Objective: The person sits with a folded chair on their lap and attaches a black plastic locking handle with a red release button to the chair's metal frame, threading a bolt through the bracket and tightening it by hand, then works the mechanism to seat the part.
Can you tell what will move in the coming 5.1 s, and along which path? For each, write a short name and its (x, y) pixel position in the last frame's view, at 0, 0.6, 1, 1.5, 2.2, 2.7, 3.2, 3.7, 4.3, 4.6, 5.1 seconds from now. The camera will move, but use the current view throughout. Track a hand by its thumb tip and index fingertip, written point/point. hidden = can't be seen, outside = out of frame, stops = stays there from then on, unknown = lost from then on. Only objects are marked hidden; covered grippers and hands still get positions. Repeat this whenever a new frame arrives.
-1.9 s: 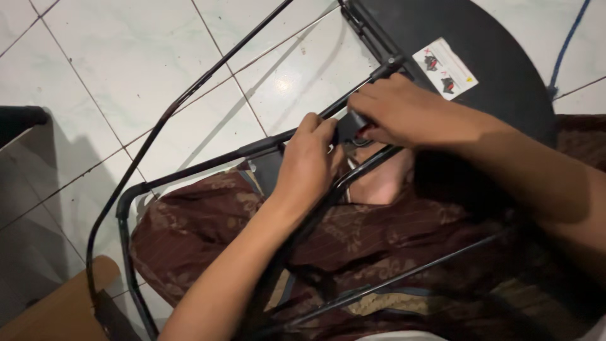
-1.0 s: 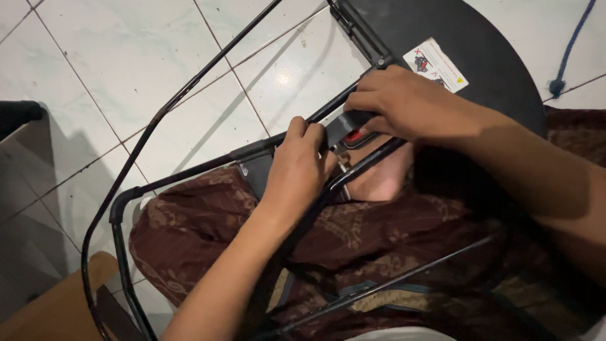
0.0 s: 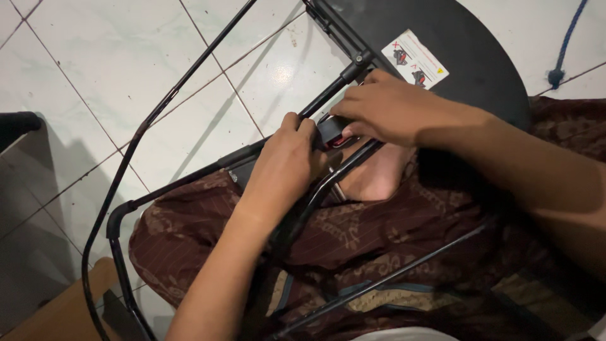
black folding chair with metal tube frame: (328, 181) (317, 188) (308, 190) (296, 187) (291, 183) (291, 180) (291, 178) (289, 179) stops
black locking handle with red button: (329, 131) (301, 155) (298, 153) (283, 151) (277, 148) stops
left hand: (335, 156)/(310, 136) (299, 175)/(285, 156) (291, 172)/(278, 161) (275, 168)/(267, 160) (266, 163)/(263, 147) (268, 161)/(262, 161) (258, 147)/(257, 161) (254, 149)/(257, 159) (260, 144)/(263, 150) (262, 141)/(276, 154) (266, 141)/(279, 147)
right hand: (349, 138)/(334, 114) (340, 147)/(326, 138) (326, 138)/(312, 126) (317, 143)/(297, 128) (310, 145)/(294, 135) (310, 147)/(307, 134) (312, 146)/(291, 127) (307, 146)/(286, 129) (304, 149)/(299, 138) (300, 149)/(299, 142) (304, 152)/(293, 137)

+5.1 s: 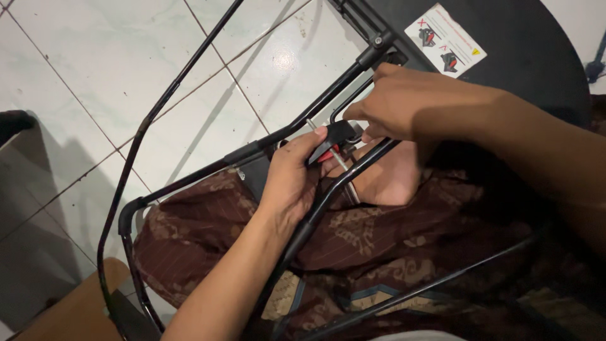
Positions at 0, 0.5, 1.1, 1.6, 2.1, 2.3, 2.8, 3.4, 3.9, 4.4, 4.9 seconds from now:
black folding chair with metal tube frame: (343, 179) (343, 178) (340, 179) (338, 177) (336, 175) (336, 173) (335, 173) (331, 174) stops
black locking handle with red button: (330, 140) (332, 139) (331, 138) (328, 137) (326, 135) (323, 134) (320, 136) (320, 134) (316, 134) stops
left hand: (319, 128)/(332, 135) (318, 132)/(327, 141) (325, 135)/(322, 143) (322, 130)/(320, 142) (317, 146)/(318, 140) (311, 143)/(315, 136) (302, 144)/(304, 136) (306, 138)/(312, 141) (311, 146)/(311, 139) (311, 147)/(300, 138) (302, 145)/(296, 140)
right hand: (370, 142)/(351, 122) (370, 142)/(350, 119) (371, 139)/(336, 117) (369, 140)/(340, 120) (362, 137)/(337, 121) (365, 135)/(339, 118) (360, 137)/(330, 118) (354, 140)/(332, 113) (354, 142)/(334, 114) (352, 141)/(327, 116) (351, 140)/(325, 120)

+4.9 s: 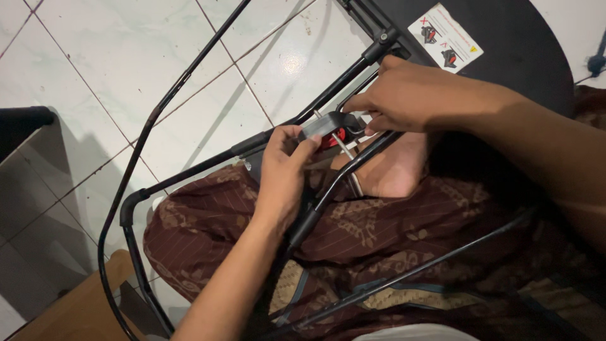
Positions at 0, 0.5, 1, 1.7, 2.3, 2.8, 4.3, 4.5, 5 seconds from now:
black folding chair with metal tube frame: (344, 171) (344, 172) (344, 173) (347, 166) (336, 161) (332, 172) (350, 158) (351, 160) (364, 160)
black locking handle with red button: (328, 128) (330, 128) (331, 129) (336, 121) (338, 96) (339, 113) (355, 77) (357, 77) (364, 73)
left hand: (315, 137)/(308, 131) (312, 136)/(305, 133) (314, 135)/(308, 133) (320, 124)/(313, 124) (323, 104)/(314, 104) (276, 310)/(260, 278) (351, 106)/(331, 77) (351, 105)/(331, 75) (367, 93)/(347, 68)
right hand: (369, 133)/(340, 110) (373, 131)/(357, 112) (374, 135)/(357, 114) (376, 317)/(358, 273) (347, 295)/(350, 265) (335, 287)/(341, 258) (436, 226)/(446, 197) (452, 220)/(459, 184) (492, 221)/(497, 196)

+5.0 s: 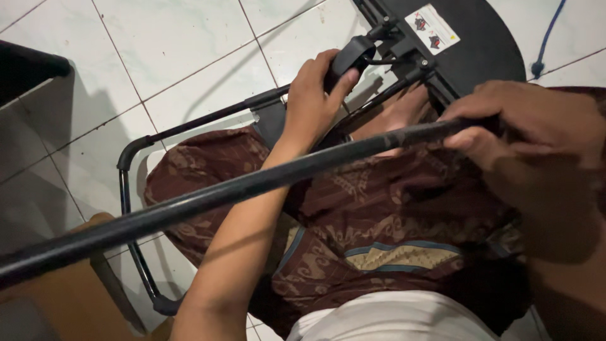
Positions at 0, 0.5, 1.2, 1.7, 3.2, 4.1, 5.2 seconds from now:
black folding chair with metal tube frame: (347, 120) (353, 117) (344, 122) (337, 126) (322, 134) (329, 136) (347, 133)
black locking handle with red button: (350, 61) (353, 62) (342, 71) (335, 73) (328, 76) (335, 76) (359, 70)
left hand: (352, 77)/(337, 56) (351, 70)/(341, 60) (339, 83)/(330, 73) (333, 82)/(325, 75) (323, 86)/(315, 78) (330, 87)/(323, 78) (362, 84)/(345, 67)
right hand: (445, 131)/(450, 122) (425, 164)/(432, 149) (414, 185)/(401, 165) (419, 166)/(423, 145) (343, 218)/(356, 210) (355, 201)/(366, 194) (388, 83)/(380, 39)

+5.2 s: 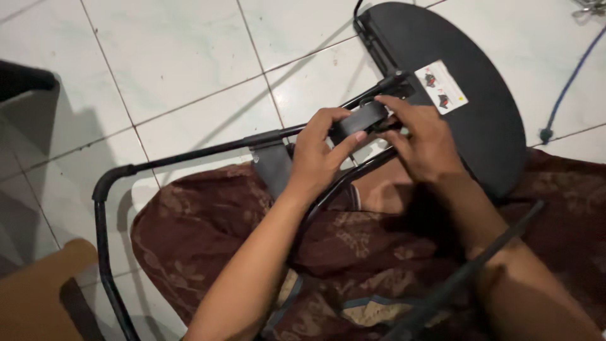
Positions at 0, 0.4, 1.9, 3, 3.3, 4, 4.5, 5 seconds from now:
left hand: (362, 136)/(348, 117) (358, 147)/(348, 115) (335, 123)/(318, 130) (348, 112)/(366, 117) (350, 112)/(366, 118) (349, 114)/(363, 120) (346, 114)/(361, 117) (343, 117)/(357, 121)
right hand: (385, 134)/(380, 96) (391, 130)/(390, 89) (373, 117)/(378, 111) (383, 109)/(387, 112) (390, 97)/(391, 119) (401, 96)/(391, 103) (375, 114)/(390, 121) (379, 110)/(388, 119)

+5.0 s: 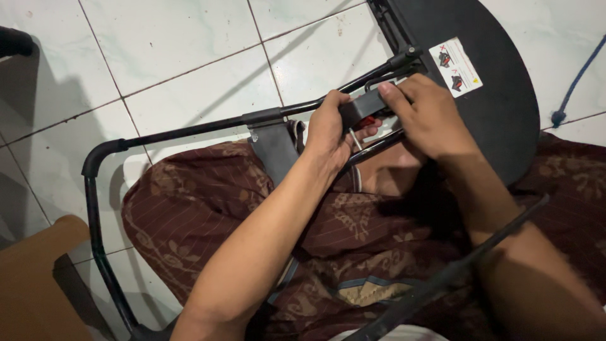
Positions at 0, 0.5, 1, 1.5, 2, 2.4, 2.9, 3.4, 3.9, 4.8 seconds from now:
black folding chair with metal tube frame: (352, 159) (350, 160) (335, 165) (328, 167) (331, 167) (340, 159) (342, 160) (344, 160) (340, 160) (339, 163)
black locking handle with red button: (364, 108) (364, 104) (337, 109) (323, 110) (338, 107) (354, 102) (362, 100) (362, 103) (346, 116) (343, 121)
left hand: (345, 93)/(359, 99) (344, 87)/(358, 95) (327, 93)/(341, 100) (313, 94)/(328, 100) (314, 94)/(330, 103) (333, 84)/(354, 96) (332, 107)/(337, 110) (344, 132)/(333, 110) (329, 138)/(321, 115) (330, 139)/(321, 115)
right hand: (383, 87)/(390, 97) (397, 87)/(392, 94) (403, 81)/(400, 73) (406, 72)/(403, 63) (359, 119)/(365, 76) (368, 120)/(368, 74) (374, 115)/(376, 67) (368, 113)/(378, 76) (364, 122)/(367, 93) (355, 131)/(359, 102)

